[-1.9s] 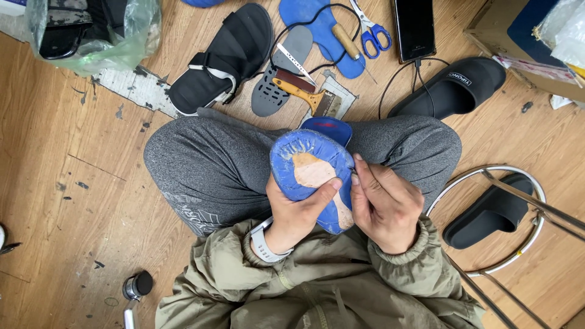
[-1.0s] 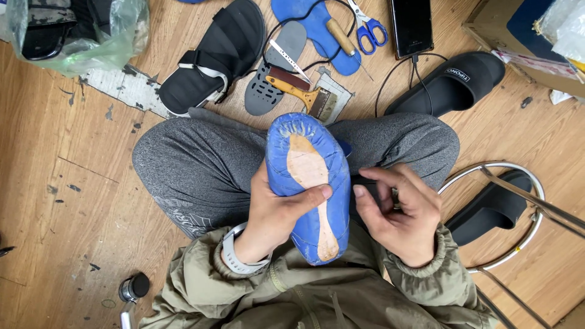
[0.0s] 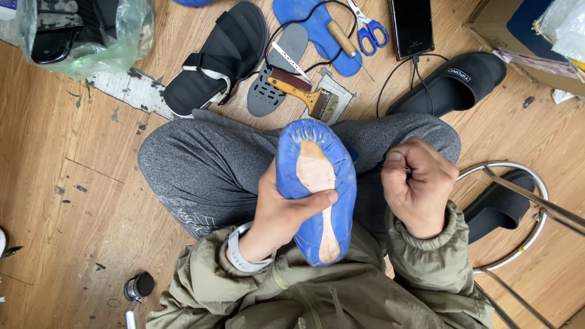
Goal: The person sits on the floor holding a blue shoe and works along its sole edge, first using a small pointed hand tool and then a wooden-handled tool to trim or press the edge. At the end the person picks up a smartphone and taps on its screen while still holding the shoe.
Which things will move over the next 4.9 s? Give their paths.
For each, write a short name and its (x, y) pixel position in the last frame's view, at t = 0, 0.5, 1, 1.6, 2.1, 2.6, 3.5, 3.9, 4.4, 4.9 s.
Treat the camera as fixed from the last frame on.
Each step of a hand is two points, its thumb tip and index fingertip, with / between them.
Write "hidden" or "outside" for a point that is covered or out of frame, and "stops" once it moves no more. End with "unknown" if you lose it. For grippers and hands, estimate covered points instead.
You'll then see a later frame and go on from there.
left hand: (341, 199)/(317, 169) (342, 199)/(320, 171) (334, 188)/(309, 162) (332, 191)/(315, 184) (345, 200)/(323, 172) (340, 198)/(319, 165) (341, 191)/(318, 161) stops
right hand: (396, 148)/(387, 168) (346, 179)/(354, 179) (349, 178)/(351, 169) (357, 172)/(353, 179) (376, 159)/(379, 177) (377, 192)/(365, 161) (363, 182)/(353, 155) (363, 180)/(353, 152) (361, 185)/(358, 179) (366, 183)/(354, 167)

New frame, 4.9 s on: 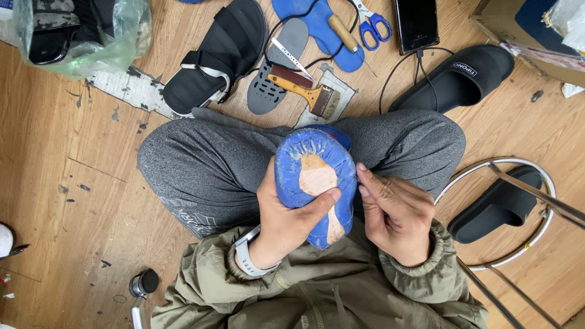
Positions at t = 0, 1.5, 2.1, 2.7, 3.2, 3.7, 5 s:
long wooden-handled metal tool: hidden hidden hidden hidden (376, 203) (403, 208) (434, 111)
left hand: (345, 192)/(319, 164) (341, 186)/(315, 163) (338, 183)/(313, 163) (341, 184)/(314, 164) (343, 188)/(317, 164) (341, 189)/(320, 164) (355, 199)/(336, 178)
right hand: (368, 185)/(356, 168) (360, 179)/(351, 162) (360, 181)/(356, 164) (364, 178)/(360, 163) (393, 185)/(384, 177) (409, 192)/(400, 188) (421, 143)/(388, 153)

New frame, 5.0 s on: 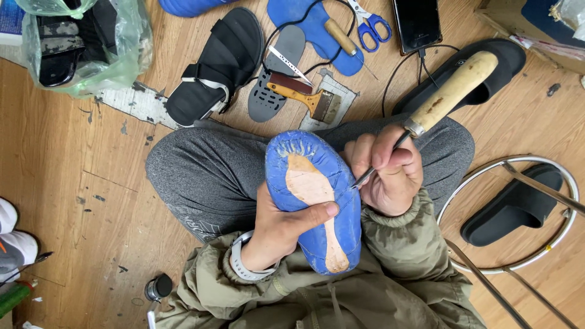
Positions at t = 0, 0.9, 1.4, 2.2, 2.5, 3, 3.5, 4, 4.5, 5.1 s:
long wooden-handled metal tool: (422, 121) (439, 140) (441, 145) (441, 145) (450, 155) (446, 157) (445, 150) (437, 147) (448, 154) (447, 158)
right hand: (409, 154)/(378, 164) (416, 167)/(389, 171) (415, 169)/(388, 174) (415, 169)/(388, 174) (425, 171)/(396, 177) (417, 178)/(394, 183) (418, 172)/(394, 178) (410, 171)/(393, 179) (424, 176)/(399, 181) (421, 182)/(395, 185)

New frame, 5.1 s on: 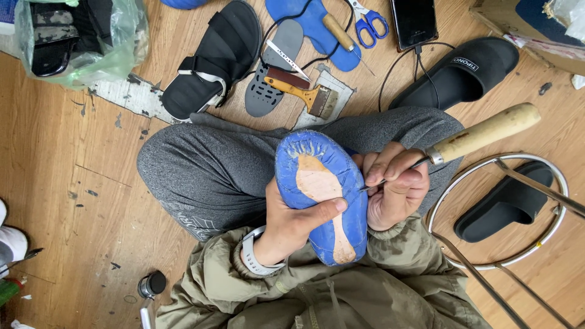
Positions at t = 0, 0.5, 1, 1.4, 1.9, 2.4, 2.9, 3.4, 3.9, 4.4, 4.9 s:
long wooden-handled metal tool: (445, 151) (448, 153) (449, 152) (447, 147) (448, 149) (446, 150) (455, 157) (464, 162) (458, 156) stops

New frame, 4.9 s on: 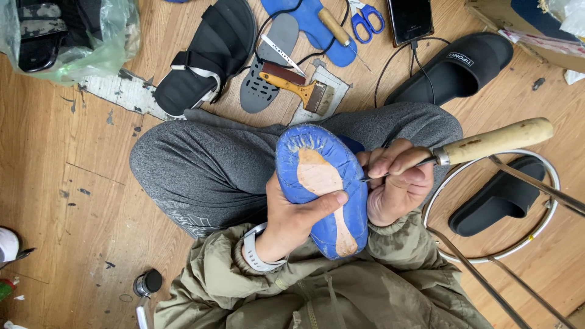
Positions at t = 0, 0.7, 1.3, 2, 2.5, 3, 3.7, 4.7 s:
right hand: (422, 175)/(398, 172) (422, 173)/(400, 170) (421, 177)/(399, 172) (415, 172)/(395, 169) (410, 174)/(390, 173) (423, 167)/(401, 166) stops

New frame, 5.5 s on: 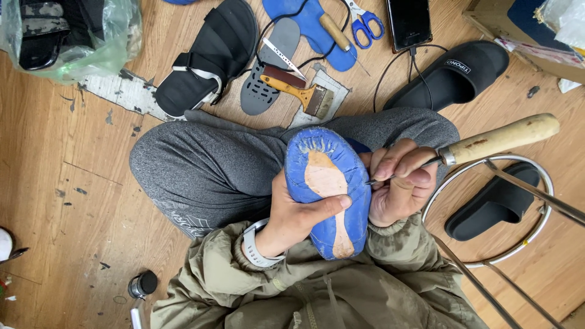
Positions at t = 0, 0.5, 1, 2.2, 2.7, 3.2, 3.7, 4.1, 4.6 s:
long wooden-handled metal tool: (460, 153) (457, 153) (459, 154) (464, 149) (477, 157) (505, 173) (453, 167) (458, 152) (453, 142)
right hand: (429, 174)/(406, 173) (426, 175)/(404, 177) (428, 176)/(406, 175) (430, 170)/(408, 171) (439, 177)/(419, 177) (458, 181)/(440, 178) (402, 184)/(393, 183) (415, 182)/(398, 179) (412, 177)/(395, 176)

